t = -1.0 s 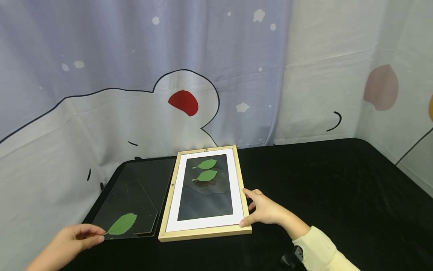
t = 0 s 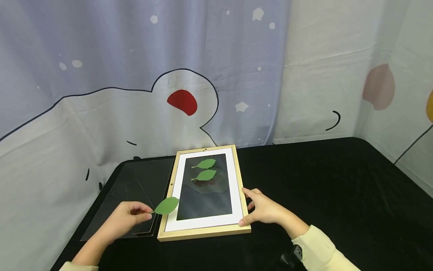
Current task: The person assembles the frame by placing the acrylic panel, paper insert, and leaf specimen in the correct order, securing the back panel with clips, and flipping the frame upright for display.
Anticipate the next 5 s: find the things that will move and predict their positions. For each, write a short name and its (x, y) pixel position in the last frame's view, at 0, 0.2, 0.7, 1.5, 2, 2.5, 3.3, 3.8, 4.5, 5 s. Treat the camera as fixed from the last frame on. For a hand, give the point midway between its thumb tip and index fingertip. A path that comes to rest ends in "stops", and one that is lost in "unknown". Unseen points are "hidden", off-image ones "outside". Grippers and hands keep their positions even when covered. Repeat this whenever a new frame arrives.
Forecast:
green leaf: (167, 205) (171, 204) (183, 200) (197, 196) (203, 193) stops
left hand: (151, 213) (156, 212) (167, 207) (181, 201) (187, 198) (190, 198) (190, 198) (190, 197) (177, 196) (161, 197)

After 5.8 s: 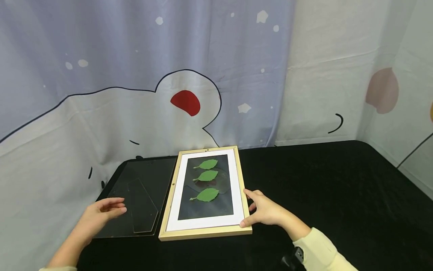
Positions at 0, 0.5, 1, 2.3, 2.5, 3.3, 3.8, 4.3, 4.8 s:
left hand: (126, 202) (105, 206) (98, 209) (97, 219) (98, 220) (101, 223) (98, 225) (95, 225) (92, 220)

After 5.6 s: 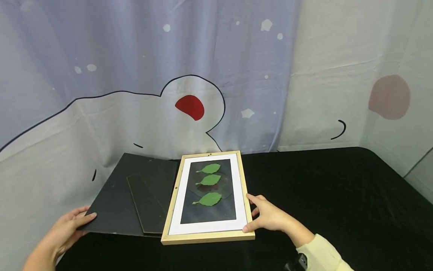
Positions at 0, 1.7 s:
black back panel with stand: (136, 193) (152, 182)
left hand: (95, 209) (107, 204)

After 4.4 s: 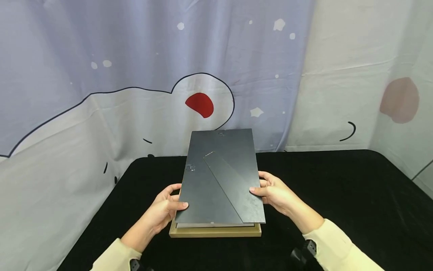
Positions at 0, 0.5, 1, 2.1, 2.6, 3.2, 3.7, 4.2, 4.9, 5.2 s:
black back panel with stand: (221, 173) (216, 169) (214, 168) (216, 175) (216, 178) (216, 181) (216, 182) (217, 184) stops
left hand: (185, 194) (182, 185) (181, 181) (183, 188) (183, 192) (183, 194) stops
right hand: (248, 180) (241, 177) (239, 178) (242, 182) (242, 187) (243, 188) (243, 191) stops

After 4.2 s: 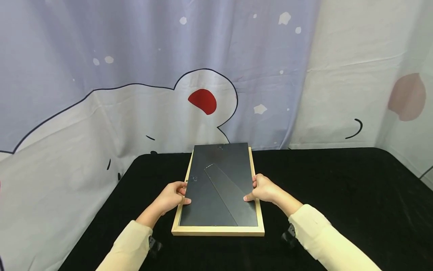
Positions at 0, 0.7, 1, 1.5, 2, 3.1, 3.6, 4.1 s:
black back panel with stand: (220, 182) (220, 184) (220, 185) (220, 185) (220, 185) (219, 186) (222, 187) (235, 194)
wooden picture frame: (220, 188) (220, 188) (220, 188) (220, 188) (220, 188) (219, 188) (222, 189) (235, 196)
left hand: (187, 192) (187, 193) (188, 193) (187, 193) (187, 192) (188, 197) (192, 200) (203, 207)
right hand: (246, 191) (246, 190) (246, 190) (246, 189) (246, 189) (247, 192) (249, 192) (263, 199)

